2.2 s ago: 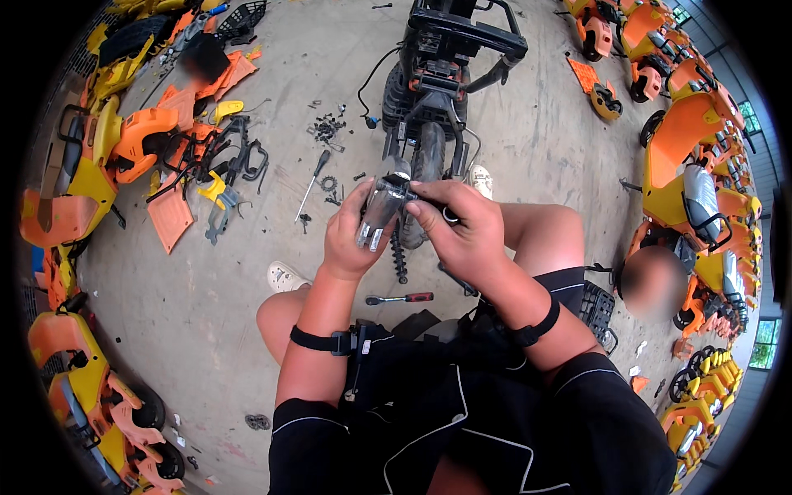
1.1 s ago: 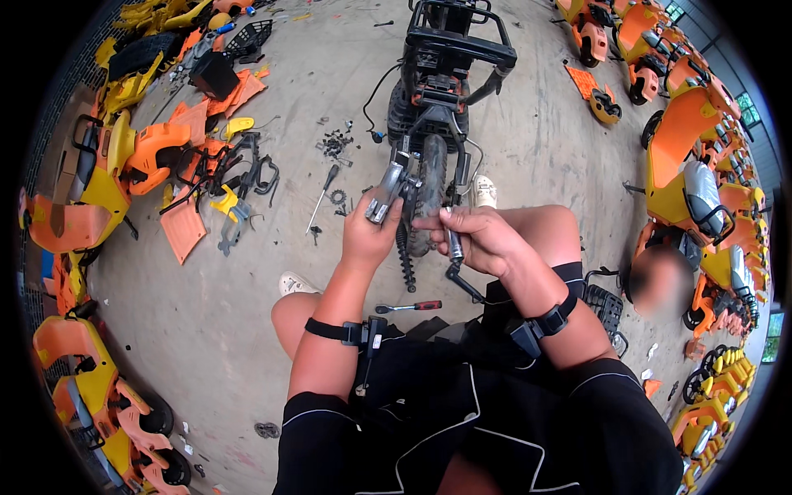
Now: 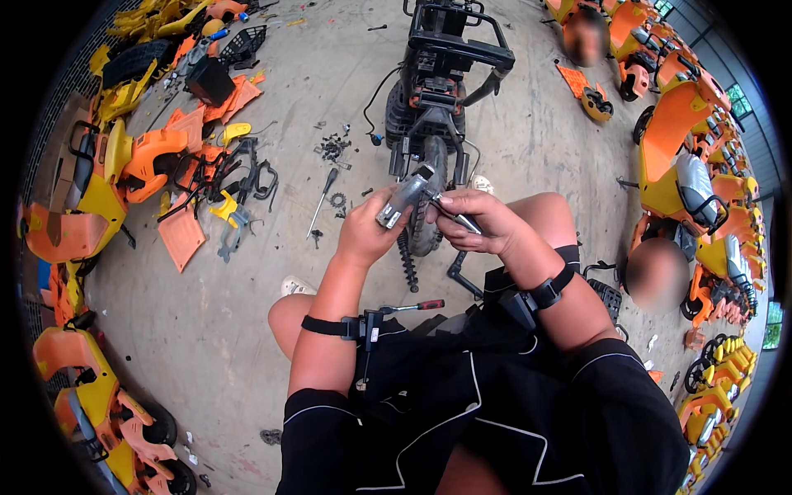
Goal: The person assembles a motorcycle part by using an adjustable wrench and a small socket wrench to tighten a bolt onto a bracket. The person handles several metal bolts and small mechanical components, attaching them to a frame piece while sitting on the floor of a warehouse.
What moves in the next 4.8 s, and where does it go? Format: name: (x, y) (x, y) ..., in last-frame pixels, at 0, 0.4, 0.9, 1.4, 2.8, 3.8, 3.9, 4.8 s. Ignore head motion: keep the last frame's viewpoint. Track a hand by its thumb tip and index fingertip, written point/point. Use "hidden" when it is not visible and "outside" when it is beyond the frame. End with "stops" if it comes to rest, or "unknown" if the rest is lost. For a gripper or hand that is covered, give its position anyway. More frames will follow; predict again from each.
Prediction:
silver adjustable wrench clamping a bolt: (403, 198) (414, 204) (414, 191) (413, 217) (387, 257) (399, 245) (400, 246) (405, 247)
small chrome socket wrench: (458, 217) (447, 210) (442, 189) (446, 226) (445, 255) (450, 234) (448, 239) (440, 242)
left hand: (409, 209)/(394, 185) (417, 215)/(404, 191) (423, 211)/(409, 200) (415, 228)/(404, 202) (398, 261)/(385, 229) (408, 255)/(406, 223) (407, 253)/(403, 222) (408, 249)/(402, 217)
right hand: (445, 198)/(434, 221) (431, 225)/(433, 231) (452, 198)/(452, 185) (437, 249)/(424, 255) (432, 264)/(419, 278) (455, 249)/(442, 259) (450, 254)/(436, 260) (440, 249)/(439, 240)

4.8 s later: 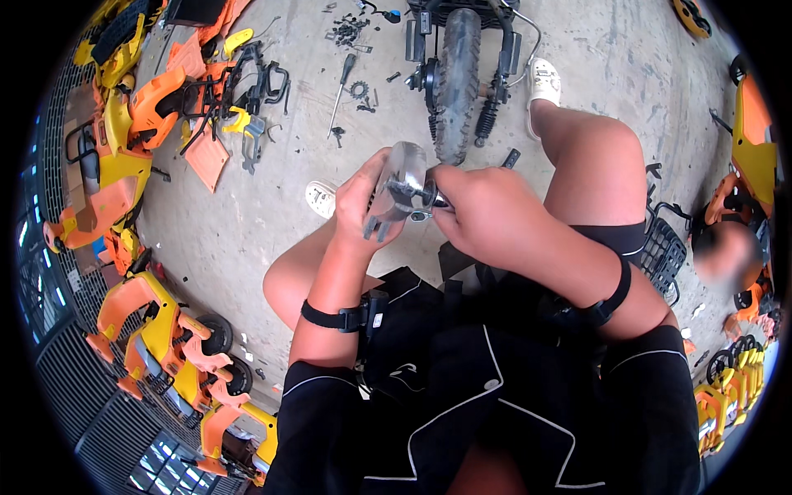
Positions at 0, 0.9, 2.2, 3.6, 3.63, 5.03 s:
silver adjustable wrench clamping a bolt: (396, 192) (366, 191) (383, 193) (375, 185) (376, 184) (382, 179)
small chrome socket wrench: (439, 198) (408, 197) (411, 202) (443, 219) (445, 218) (435, 210)
left hand: (404, 190)/(389, 148) (382, 197)/(369, 160) (394, 200)/(388, 163) (394, 194)/(386, 155) (394, 193)/(386, 154) (393, 187)/(383, 146)
right hand: (437, 210)/(438, 193) (415, 219)/(413, 188) (408, 206)/(423, 235) (416, 188)/(410, 226) (415, 192)/(414, 223) (406, 208)/(418, 225)

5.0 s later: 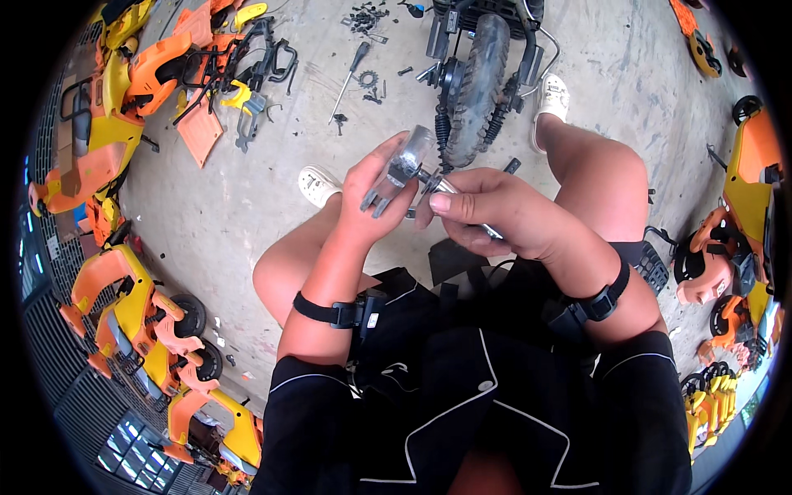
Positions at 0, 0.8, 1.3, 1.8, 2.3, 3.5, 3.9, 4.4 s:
silver adjustable wrench clamping a bolt: (398, 171) (407, 165) (401, 169) (420, 161) (416, 148) (406, 144) (406, 154) (417, 141)
small chrome socket wrench: (464, 208) (452, 176) (468, 212) (489, 212) (471, 167) (466, 160) (472, 196) (459, 152)
left hand: (409, 180)/(405, 136) (411, 172)/(405, 136) (411, 178)/(406, 138) (424, 160)/(425, 121) (424, 162)/(418, 121) (419, 155)/(411, 127) (418, 163)/(417, 129) (423, 157)/(417, 121)
right hand: (437, 202)/(442, 221) (434, 193)/(455, 186) (439, 185)/(431, 215) (470, 172)/(445, 211) (447, 178)/(465, 185) (448, 168)/(457, 167) (440, 185)/(440, 205) (448, 165)/(459, 161)

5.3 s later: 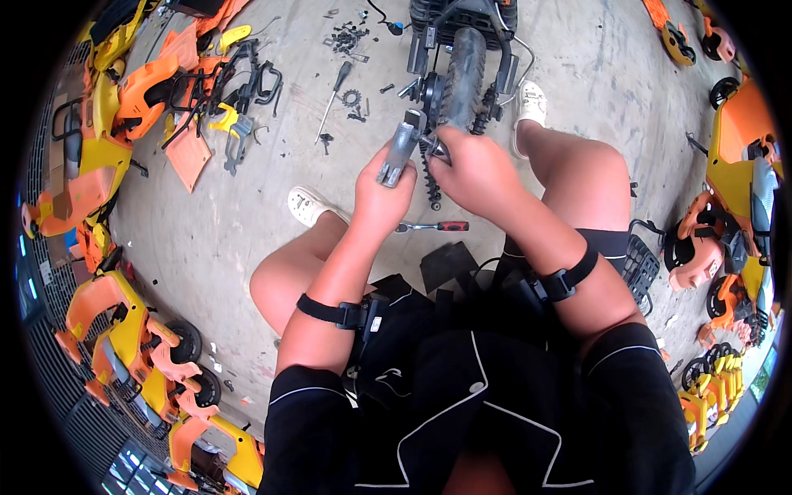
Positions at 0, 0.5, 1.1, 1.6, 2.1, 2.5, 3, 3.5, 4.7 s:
silver adjustable wrench clamping a bolt: (401, 148) (392, 165) (427, 100) (402, 125) (388, 111) (391, 87) (381, 107) (377, 111) (381, 119)
small chrome socket wrench: (437, 148) (429, 176) (498, 122) hidden hidden hidden (439, 112) (381, 154) (417, 142)
left hand: (411, 170)/(403, 143) (406, 172)/(408, 148) (429, 135)/(425, 115) (404, 159)/(401, 148) (395, 139)/(385, 124) (401, 114)/(393, 107) (381, 139)/(364, 104) (385, 132)/(370, 85) (393, 136)/(384, 99)
right hand: (436, 162)/(439, 149) (420, 197)/(418, 209) (472, 97)/(473, 116) (423, 148)/(441, 152) (442, 87)/(441, 118) (400, 109)/(399, 76) (423, 92)/(424, 112) (369, 162)/(379, 172) (398, 161)/(408, 147)

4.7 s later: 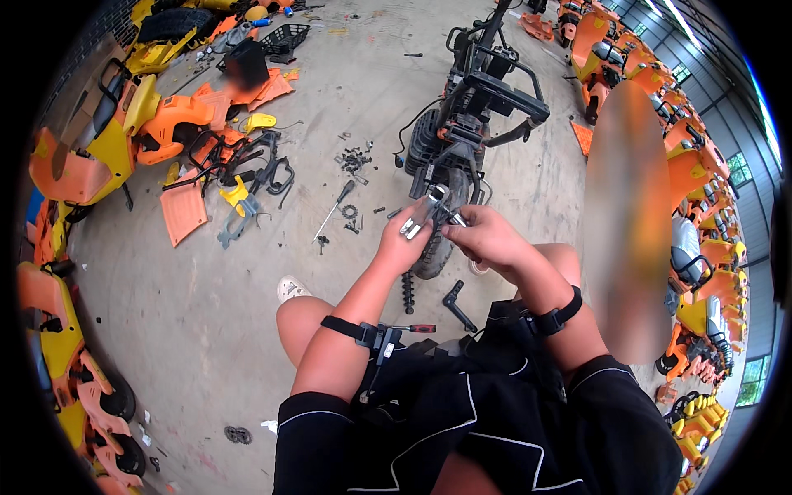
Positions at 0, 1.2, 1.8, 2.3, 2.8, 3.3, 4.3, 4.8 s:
silver adjustable wrench clamping a bolt: (423, 213) (427, 218) (427, 227) (431, 231) (428, 226) (433, 231) (430, 238) (422, 247)
small chrome socket wrench: (458, 220) (464, 229) (455, 235) (472, 255) (486, 246) (469, 240) (466, 254) (464, 266)
left hand: (430, 224)/(426, 201) (435, 231)/(431, 210) (437, 239)/(435, 223) (446, 237)/(442, 214) (446, 235)/(442, 224) (437, 238)/(437, 215) (439, 250)/(441, 228) (436, 256)/(431, 248)
right hand: (449, 228)/(449, 225) (457, 239)/(469, 232) (456, 233)/(448, 242) (469, 230)/(452, 257) (465, 225)/(459, 245) (457, 252)/(462, 251) (462, 255)/(450, 257) (458, 245)/(445, 258)

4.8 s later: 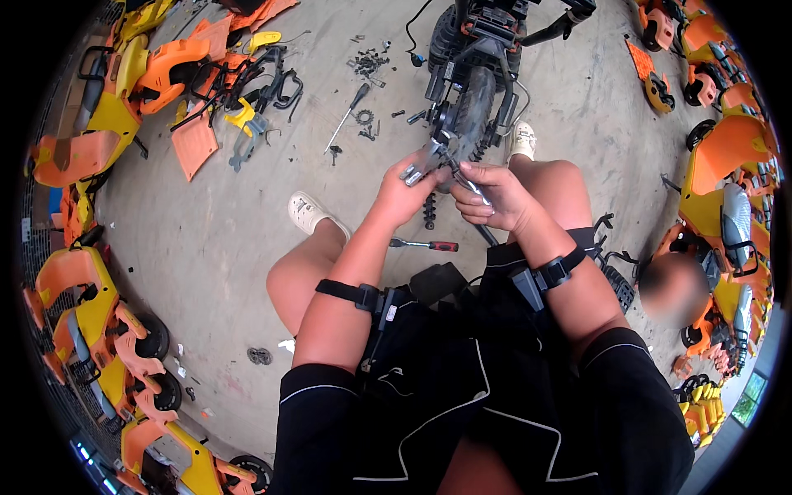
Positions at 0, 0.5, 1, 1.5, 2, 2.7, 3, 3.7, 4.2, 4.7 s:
silver adjustable wrench clamping a bolt: (424, 160) (403, 153) (406, 149) (395, 152) (412, 140) (379, 137) (383, 130) (399, 152) (394, 138) (405, 139)
small chrome socket wrench: (471, 188) (449, 174) (437, 155) (425, 153) (418, 143) (407, 128) (423, 143) (439, 179) (438, 172) (430, 141)
left hand: (441, 171)/(437, 161) (413, 174)/(411, 160) (405, 171)/(404, 154) (402, 161)/(399, 139) (414, 165)/(410, 166) (391, 147)/(387, 145) (393, 148)/(392, 140) (410, 152)/(407, 124) (406, 143)/(400, 119) (415, 149)/(408, 126)
right hand: (465, 160)/(447, 176) (429, 162)/(429, 166) (426, 160)/(435, 157) (417, 157)/(432, 159) (452, 140)/(453, 127) (411, 143)/(413, 128) (415, 137)/(405, 138) (428, 146)/(410, 174) (411, 145)/(414, 164) (430, 152)/(448, 146)

